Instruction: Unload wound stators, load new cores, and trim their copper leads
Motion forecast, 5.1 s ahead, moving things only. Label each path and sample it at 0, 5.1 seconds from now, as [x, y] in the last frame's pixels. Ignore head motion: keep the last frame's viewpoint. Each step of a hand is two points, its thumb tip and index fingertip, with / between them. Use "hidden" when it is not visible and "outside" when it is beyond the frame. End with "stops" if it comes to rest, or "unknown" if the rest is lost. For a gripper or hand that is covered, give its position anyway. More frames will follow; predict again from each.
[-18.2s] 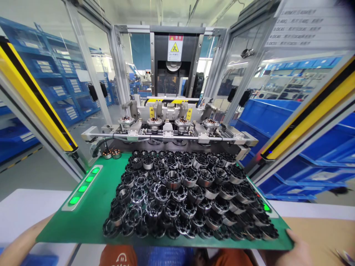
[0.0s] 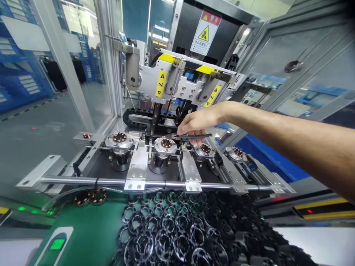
cutting pliers: [190, 137] outside
right hand: [177, 134]/[179, 140] outside

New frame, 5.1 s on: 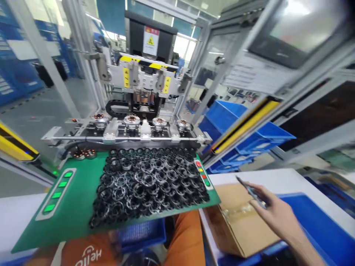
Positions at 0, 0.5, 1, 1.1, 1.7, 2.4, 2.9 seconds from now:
cutting pliers: [251, 192] [253, 218] [281, 243] hidden hidden hidden hidden
copper-wound stator: [99, 117] [99, 117] [99, 117] [99, 117] [102, 118] [73, 178] [70, 175]
copper-wound stator: [132, 118] [132, 118] [132, 118] [132, 118] [130, 121] [83, 169] [83, 172]
right hand: [250, 196]/[246, 186] [248, 210]/[244, 202] [145, 118]/[142, 107] [127, 121]/[129, 113] [121, 128]/[126, 125] [69, 177]/[75, 170] [109, 143]/[106, 138]

